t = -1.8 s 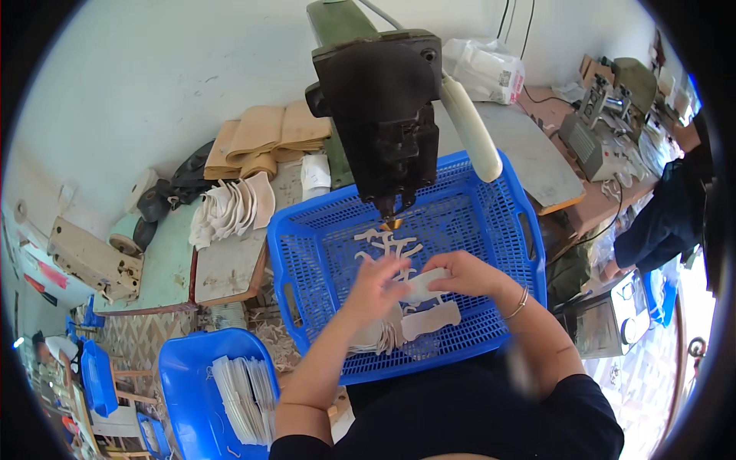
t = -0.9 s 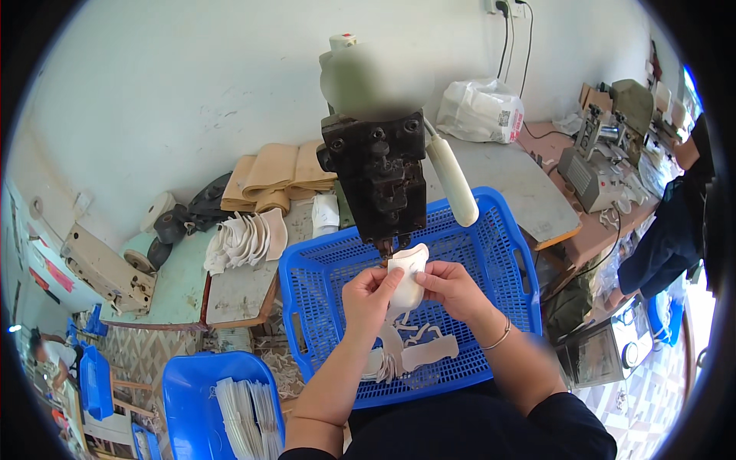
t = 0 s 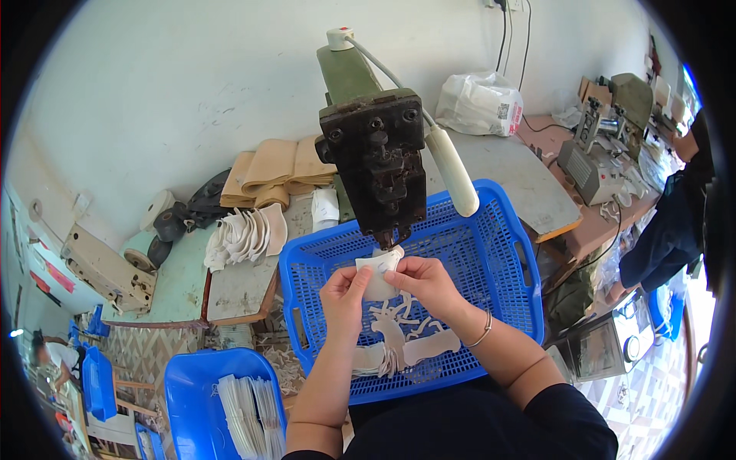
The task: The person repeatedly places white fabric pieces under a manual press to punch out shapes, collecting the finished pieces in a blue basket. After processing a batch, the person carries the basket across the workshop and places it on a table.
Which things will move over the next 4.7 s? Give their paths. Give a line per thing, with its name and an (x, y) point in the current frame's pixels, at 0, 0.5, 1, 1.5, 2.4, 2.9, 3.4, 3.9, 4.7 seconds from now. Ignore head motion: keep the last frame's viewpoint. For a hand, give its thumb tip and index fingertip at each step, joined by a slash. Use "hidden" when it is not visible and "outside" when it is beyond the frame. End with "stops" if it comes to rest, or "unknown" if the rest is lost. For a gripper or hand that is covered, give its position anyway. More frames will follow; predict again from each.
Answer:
white fabric piece: (379, 275) (396, 273) (403, 274) (411, 257) (395, 268) (385, 267) (384, 267) (395, 267) (408, 266)
left hand: (366, 270)/(367, 270) (388, 268)/(384, 267) (389, 268)/(388, 268) (397, 270)/(396, 268) (392, 276)/(382, 273) (381, 266)/(371, 265) (380, 266)/(370, 263) (392, 274)/(381, 277) (394, 263)/(396, 268)
right hand: (389, 276)/(388, 278) (403, 276)/(404, 272) (422, 272)/(419, 262) (423, 251)/(418, 235) (402, 277)/(396, 275) (391, 271)/(383, 269) (390, 273)/(383, 270) (403, 273)/(401, 273) (421, 262)/(417, 260)

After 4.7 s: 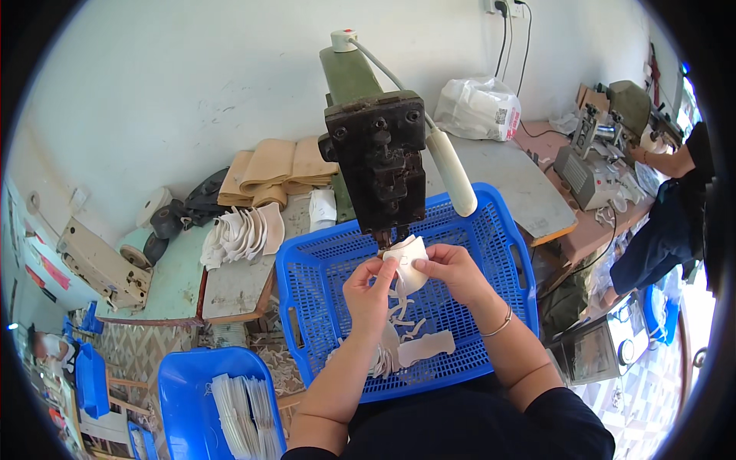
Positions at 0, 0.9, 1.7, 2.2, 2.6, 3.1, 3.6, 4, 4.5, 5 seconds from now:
white fabric piece: (406, 264) (370, 283) (278, 229) (287, 219) (281, 223) stops
white fabric piece: (427, 347) (427, 347) (418, 349) (415, 310) (408, 287) (409, 285) (407, 269) (394, 267) (373, 274) (394, 272)
left hand: (391, 263)/(392, 268) (376, 295)/(375, 287) (282, 208)/(274, 208) (299, 237)/(294, 222) (299, 246)/(286, 232) (405, 284)/(406, 279) (396, 263)/(395, 272) (384, 263)/(384, 270) (361, 271)/(363, 272) (388, 265)/(385, 267)
right hand: (417, 263)/(413, 260) (388, 283)/(388, 279) (429, 350)/(420, 332) (438, 301)/(431, 293) (415, 296)/(421, 274) (419, 293)/(412, 287) (418, 277)/(411, 277) (407, 277)/(401, 275) (384, 286)/(381, 282) (409, 280)/(408, 269)

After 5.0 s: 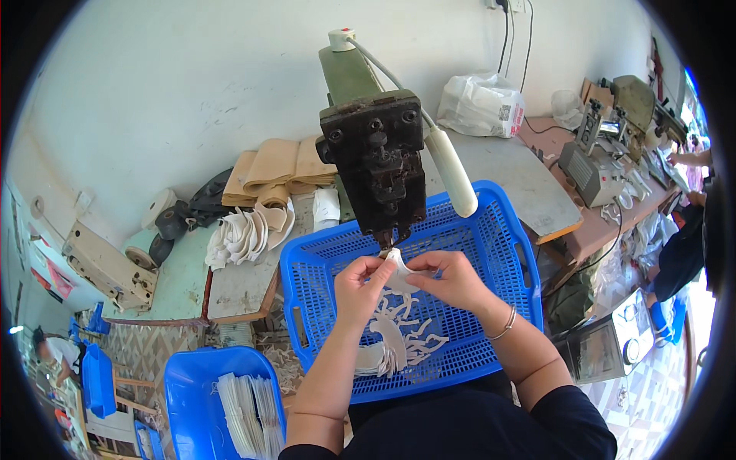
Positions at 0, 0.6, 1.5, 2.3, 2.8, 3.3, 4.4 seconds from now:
white fabric piece: (397, 271) (402, 272) (405, 254) (397, 265) (382, 263) (392, 267) (411, 266)
left hand: (391, 264)/(389, 266) (389, 264)/(392, 267) (394, 266)/(397, 265) (393, 274)/(382, 274) (376, 265)/(366, 264) (384, 274)/(372, 275) (394, 262)/(396, 268)
right hand: (412, 280)/(411, 269) (420, 275)/(417, 264) (418, 249)/(414, 227) (403, 280)/(401, 272) (383, 275)/(379, 270) (400, 273)/(396, 276) (419, 265)/(416, 268)

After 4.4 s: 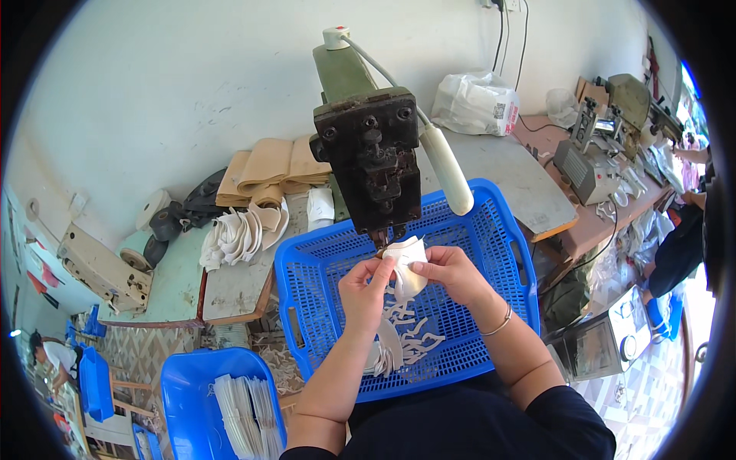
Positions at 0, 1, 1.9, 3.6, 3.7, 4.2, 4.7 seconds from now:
white fabric piece: (406, 266) (371, 285) (298, 227) (263, 225) stops
white fabric piece: (390, 342) (390, 342) (390, 342) (388, 342) (397, 345) (397, 308) (390, 302)
small stack of white fabric pieces: (376, 359) (376, 359) (376, 359) (359, 343) (358, 340) (374, 346) (377, 352)
left hand: (389, 262)/(391, 268) (358, 285)/(361, 279) (298, 221)/(302, 211) (365, 350)/(357, 333) (351, 336)/(356, 329) (355, 317)/(349, 312) (361, 300)/(371, 291)
right hand: (414, 264)/(411, 267) (379, 279)/(380, 282) (408, 321)/(406, 319) (399, 318)/(401, 316) (397, 339)/(401, 329) (427, 295)/(424, 290) (424, 298)/(403, 299)

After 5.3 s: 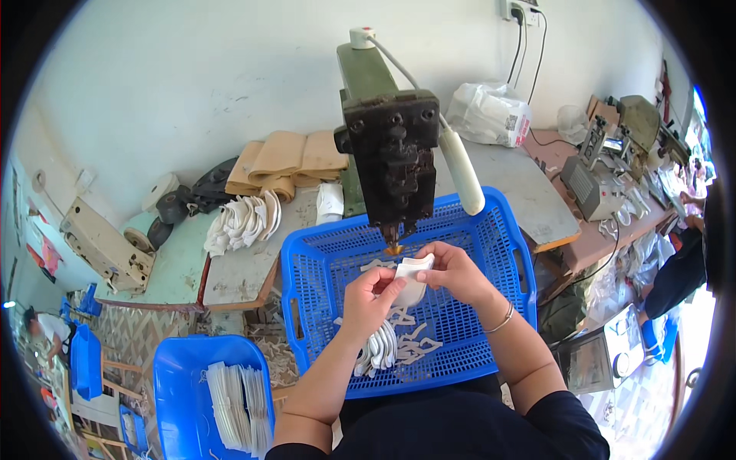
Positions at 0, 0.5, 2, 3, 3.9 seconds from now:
white fabric piece: (411, 281) (409, 266) (400, 265) (413, 257) (403, 267)
left hand: (403, 284)/(400, 279) (400, 262)/(396, 266) (387, 264)/(383, 262) (394, 262)/(392, 264) (401, 275)/(389, 269)
right hand: (418, 275)/(416, 270) (421, 266)/(417, 269) (406, 269)/(406, 266) (425, 248)/(427, 227) (415, 270)/(417, 265)

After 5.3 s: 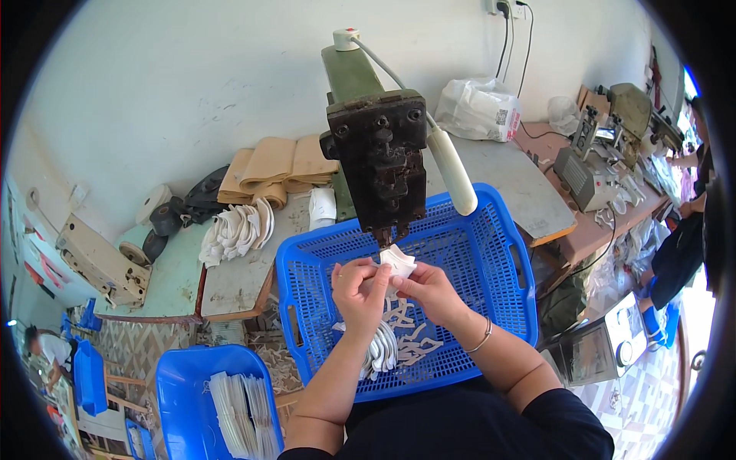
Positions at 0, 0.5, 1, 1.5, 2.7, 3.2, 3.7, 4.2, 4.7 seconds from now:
white fabric piece: (396, 266) (412, 263) (389, 270) (385, 296) (300, 199) (270, 213) (249, 268) hidden hidden
large stack of curved white fabric pieces: (236, 232) (236, 232) (236, 232) (236, 232) (236, 232) (243, 234) (219, 255) (313, 318) (362, 321)
left hand: (388, 269)/(380, 276) (393, 260)/(393, 266) (367, 266)/(371, 269) (390, 320)/(387, 308) (212, 226)/(198, 231) (238, 225)/(226, 233) (223, 267)/(220, 248) (302, 338)/(321, 304) (327, 352)/(344, 317)
right hand: (397, 276)/(392, 271) (420, 253)/(416, 253) (397, 263)/(396, 263) (392, 284)/(389, 288) (286, 200)/(293, 213) (260, 225)/(270, 210) (246, 288)/(248, 238) (325, 372)/(314, 328) (362, 366)/(352, 323)

